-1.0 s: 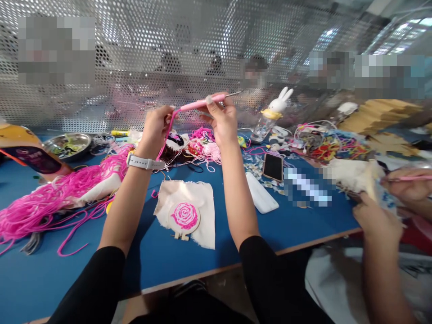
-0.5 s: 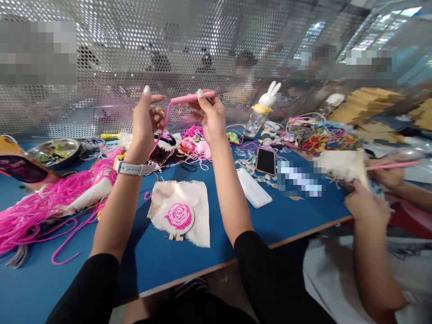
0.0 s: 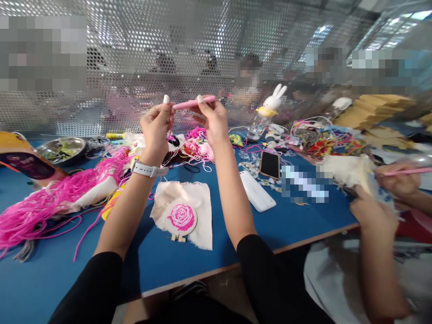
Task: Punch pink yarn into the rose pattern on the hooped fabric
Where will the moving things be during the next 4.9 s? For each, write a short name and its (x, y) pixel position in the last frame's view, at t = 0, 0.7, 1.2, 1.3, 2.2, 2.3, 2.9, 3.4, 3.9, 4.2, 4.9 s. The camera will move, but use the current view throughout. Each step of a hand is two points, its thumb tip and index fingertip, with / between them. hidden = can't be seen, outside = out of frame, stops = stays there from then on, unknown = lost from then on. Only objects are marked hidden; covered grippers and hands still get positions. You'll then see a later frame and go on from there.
pink punch needle: (194, 103) (193, 105) (192, 106) (205, 107) (193, 163) (193, 163) hidden hidden hidden hidden hidden
pink yarn strand: (171, 121) (171, 123) (172, 125) (178, 144) (152, 114) (151, 114) (148, 117) (157, 113) (152, 121) (174, 139) (178, 138)
thin wire needle threader: hidden (232, 97) hidden hidden hidden hidden (93, 86) (104, 70) (109, 79) (113, 86) (150, 85)
left hand: (168, 101)/(172, 106) (168, 108)/(170, 114) (171, 112)/(172, 118) (169, 107)/(167, 108) (121, 87)/(119, 94) (114, 89)/(113, 96) (93, 105)/(90, 105) (108, 108)/(106, 100) (133, 105)/(134, 105) (164, 109)/(165, 113) (173, 117)/(171, 129)
right hand: (200, 92)/(196, 94) (195, 97)/(195, 97) (194, 99)/(192, 98) (199, 103)/(197, 100) (193, 136)/(192, 139) (195, 138)/(193, 138) (204, 139)/(205, 144) (205, 134)/(212, 143) (202, 148)/(207, 143) (167, 125)/(167, 130) (169, 125)/(179, 134)

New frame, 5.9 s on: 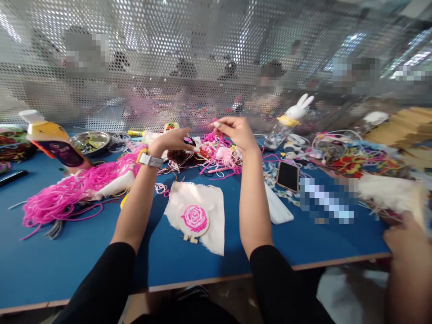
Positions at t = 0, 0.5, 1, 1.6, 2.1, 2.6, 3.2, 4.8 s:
pink punch needle: hidden (217, 167) (211, 153) (214, 134) (211, 135) (224, 126) (232, 123) (243, 172)
pink yarn strand: (213, 126) (187, 158) (187, 163) (185, 153) (177, 156) (179, 148) (196, 122) (154, 179)
right hand: (213, 122)/(211, 126) (226, 170)/(224, 166) (224, 151)/(224, 152) (232, 129)/(231, 127) (215, 130)/(213, 130) (230, 121)/(227, 124) (238, 118)/(234, 124) (243, 171)/(243, 175)

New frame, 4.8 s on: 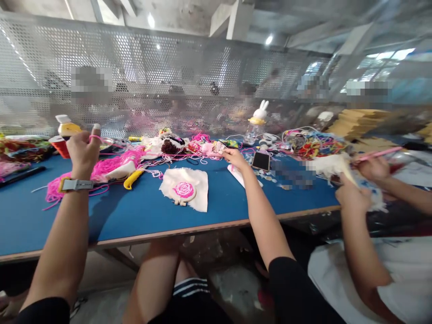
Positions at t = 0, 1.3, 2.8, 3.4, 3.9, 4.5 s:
pink punch needle: (220, 154) (220, 158) (214, 156) (197, 161) (179, 154) (151, 136)
pink yarn strand: (152, 160) (176, 170) (166, 170) (216, 175) (211, 161) (207, 151)
left hand: (98, 129)/(95, 146) (115, 182)/(128, 166) (126, 142)/(119, 145) (185, 167)/(182, 166) (172, 158)/(167, 159) (149, 145)/(144, 149)
right hand: (218, 152)/(221, 157) (218, 157)/(222, 162) (214, 155)/(219, 160) (202, 153)/(204, 163) unknown

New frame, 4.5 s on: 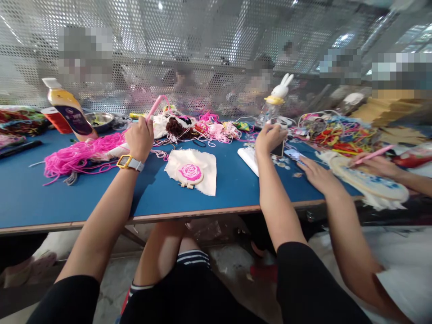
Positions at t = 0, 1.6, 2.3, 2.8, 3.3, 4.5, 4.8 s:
pink punch needle: (154, 109) (173, 123) (209, 143) (202, 141) (197, 138) (205, 144) (205, 144)
pink yarn strand: (216, 131) (225, 153) (219, 152) (222, 152) (225, 150) (220, 150) (218, 151)
left hand: (152, 120)/(146, 124) (166, 131)/(164, 137) (203, 148)/(198, 162) (194, 145)/(190, 157) (188, 141)/(185, 153) (198, 151)/(191, 163) (197, 150)/(191, 162)
right hand: (270, 127)/(265, 128) (260, 125)/(258, 129) (217, 125)/(210, 132) (235, 122)/(227, 128) (249, 130)/(242, 129) unknown

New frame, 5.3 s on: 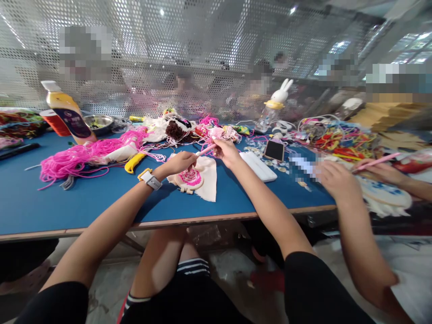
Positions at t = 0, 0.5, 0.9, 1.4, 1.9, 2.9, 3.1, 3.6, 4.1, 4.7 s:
pink punch needle: (206, 150) (205, 148) (203, 147) (207, 147) (199, 141) (207, 149) (206, 145) (209, 152) stops
pink yarn strand: (215, 155) (224, 156) (223, 155) (217, 156) (225, 156) (221, 155) (220, 155) (215, 158) stops
left hand: (198, 156)/(192, 168) (195, 153)/(190, 166) (195, 151)/(189, 164) (197, 154)/(193, 166) (191, 144)/(187, 156) (199, 155)/(194, 165) (197, 152)/(192, 161) (202, 155)/(199, 169) (201, 160)/(201, 168) (203, 157)/(205, 162)
right hand: (211, 137)/(211, 141) (235, 127)/(234, 133) (236, 127)/(232, 136) (213, 135)/(211, 143) (237, 131)/(238, 139) (233, 127)/(224, 135) (225, 126)/(218, 137) (285, 138)/(282, 140) (216, 129)/(209, 140) (221, 130)/(213, 138)

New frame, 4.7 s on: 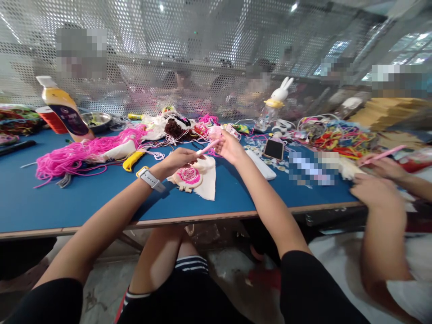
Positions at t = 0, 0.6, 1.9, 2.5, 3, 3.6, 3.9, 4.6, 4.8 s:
pink punch needle: (209, 148) (209, 148) (207, 149) (168, 142) (179, 155) stops
pink yarn strand: (216, 155) (203, 163) (204, 163) (215, 155) (210, 153) (216, 153) (225, 153) (218, 149) (216, 147)
left hand: (202, 155)/(204, 160) (205, 161)/(203, 167) (207, 164)/(205, 167) (165, 152)/(165, 152) (135, 130)/(137, 129) (146, 155)/(146, 157) (150, 133)/(148, 130) unknown
right hand: (220, 128)/(212, 136) (212, 134)/(209, 139) (211, 135)/(205, 140) (218, 137)/(220, 141) (211, 120)/(213, 123) (227, 111)/(227, 113) (247, 111)/(248, 111) (217, 131)/(218, 129) (216, 120)/(215, 119)

